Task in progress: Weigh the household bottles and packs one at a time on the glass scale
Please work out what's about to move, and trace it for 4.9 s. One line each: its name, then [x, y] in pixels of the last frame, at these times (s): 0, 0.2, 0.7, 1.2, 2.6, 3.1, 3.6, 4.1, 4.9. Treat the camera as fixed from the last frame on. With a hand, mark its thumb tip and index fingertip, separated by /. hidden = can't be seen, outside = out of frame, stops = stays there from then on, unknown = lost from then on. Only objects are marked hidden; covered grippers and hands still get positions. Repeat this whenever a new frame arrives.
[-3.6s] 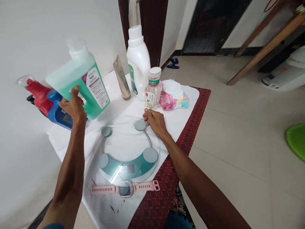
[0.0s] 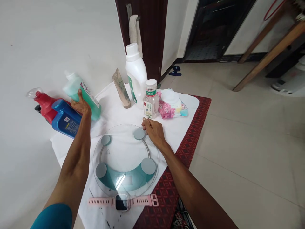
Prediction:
beige squeeze tube: [122, 88] [122, 88] [122, 88] [99, 81] [109, 123] [109, 123] [110, 130] [40, 137] [45, 134]
left hand: [76, 81]/[86, 97] [82, 82]/[91, 93] [128, 92]/[115, 87] [113, 90]/[108, 92] [88, 130]/[96, 134] [85, 135]/[95, 130] [117, 142]/[114, 140] [57, 140]/[52, 142] [79, 127]/[56, 119]

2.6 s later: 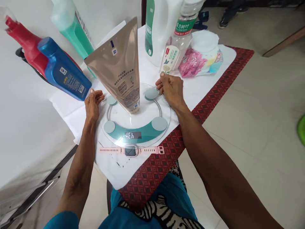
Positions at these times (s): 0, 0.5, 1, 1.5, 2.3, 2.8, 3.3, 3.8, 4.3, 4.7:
beige squeeze tube: [119, 69] [119, 69] [120, 84] [34, 93] [36, 83] stops
small clear bottle with white cap: [179, 42] [179, 42] [179, 42] [179, 42] [179, 42] [175, 38] [138, 37] [121, 96] [124, 94] [124, 94]
left hand: [91, 86]/[100, 94] [88, 87]/[99, 87] [131, 95]/[124, 96] [55, 98]/[50, 101] [80, 75]/[44, 60] [183, 51]/[169, 36] [156, 49]/[130, 44] [133, 106]/[114, 91] [80, 90]/[96, 93] [92, 94]/[97, 104]
right hand: [157, 68]/[156, 85] [157, 69]/[156, 85] [156, 70]/[154, 88] [156, 70]/[154, 88] [158, 71]/[155, 86] [157, 74]/[158, 87] [149, 73]/[155, 87] [154, 72]/[154, 87] [154, 74]/[155, 87] [154, 75]/[155, 87]

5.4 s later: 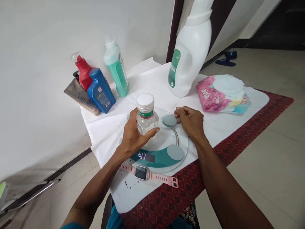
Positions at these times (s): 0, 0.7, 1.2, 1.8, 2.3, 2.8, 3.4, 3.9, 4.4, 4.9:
small clear bottle with white cap: [147, 118] [114, 90] stops
large white detergent jug: [189, 52] [189, 52] [189, 52] [189, 37] [165, 52] [140, 86] [138, 93] [139, 91] [139, 91] [125, 90]
left hand: [160, 130]/[144, 111] [122, 93]/[110, 88] [127, 85]/[106, 75] [212, 37]/[197, 58] [155, 39]/[149, 62] [134, 78]/[116, 101] [104, 101]/[113, 113] [112, 114]/[111, 126] unknown

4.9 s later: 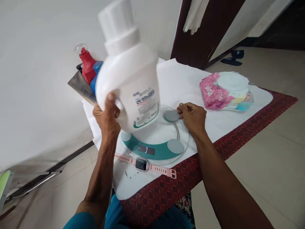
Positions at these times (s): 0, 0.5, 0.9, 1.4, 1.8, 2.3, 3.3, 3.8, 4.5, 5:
large white detergent jug: [129, 83] [88, 97] [95, 92] stops
pink wet wipes pack: [226, 92] [226, 92] [226, 92] [226, 92] [223, 86] [229, 90] [156, 124] [156, 124] [152, 123] [144, 83]
left hand: [107, 85]/[108, 107] [79, 100]/[78, 112] [88, 96]/[89, 108] [128, 108]/[126, 108] [130, 109]/[130, 106] [129, 111]/[131, 110] [125, 106]/[130, 115] unknown
right hand: [177, 101]/[177, 109] [177, 101]/[176, 109] [178, 101]/[177, 108] [187, 98]/[186, 106] [197, 95]/[251, 74] [219, 92]/[238, 92] [209, 89]/[198, 104] [192, 95]/[188, 109] [146, 131]/[158, 113] [140, 85]/[151, 80]

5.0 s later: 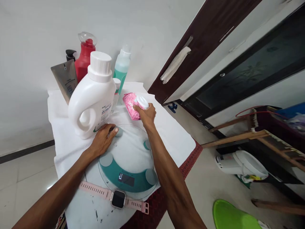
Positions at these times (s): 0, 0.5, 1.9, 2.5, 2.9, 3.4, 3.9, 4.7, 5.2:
small clear bottle with white cap: [116, 94] [116, 94] [147, 142] [146, 129] [146, 129] [141, 138] [169, 105] stops
left hand: [118, 128]/[117, 129] [118, 128]/[117, 130] [117, 127]/[115, 131] [117, 127]/[115, 130] [117, 127]/[115, 130] [117, 128]/[115, 129] [118, 127]/[116, 128] [110, 138]/[111, 129] [90, 106]/[78, 113]
right hand: [133, 105]/[142, 105] [125, 88]/[132, 85] [149, 143]/[153, 124] [172, 140]/[163, 145] [176, 142]/[167, 142] [129, 145]/[140, 138] [160, 106]/[170, 107] [164, 125]/[165, 128] [171, 130]/[163, 136]

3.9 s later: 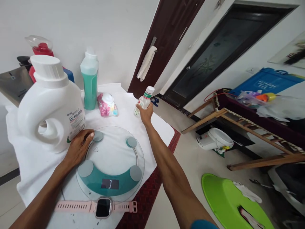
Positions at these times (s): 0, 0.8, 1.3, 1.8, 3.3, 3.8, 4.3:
large white detergent jug: [51, 109] [51, 109] [55, 109] hidden [128, 122] [128, 122] [127, 126]
left hand: [94, 133]/[95, 134] [84, 147]/[82, 138] [52, 117]/[40, 127] unknown
right hand: [136, 104]/[145, 104] [142, 121]/[145, 124] [148, 125]/[143, 132] [148, 124]/[143, 132] [148, 123]/[144, 133] [148, 152]/[140, 151] [86, 157]/[96, 140]

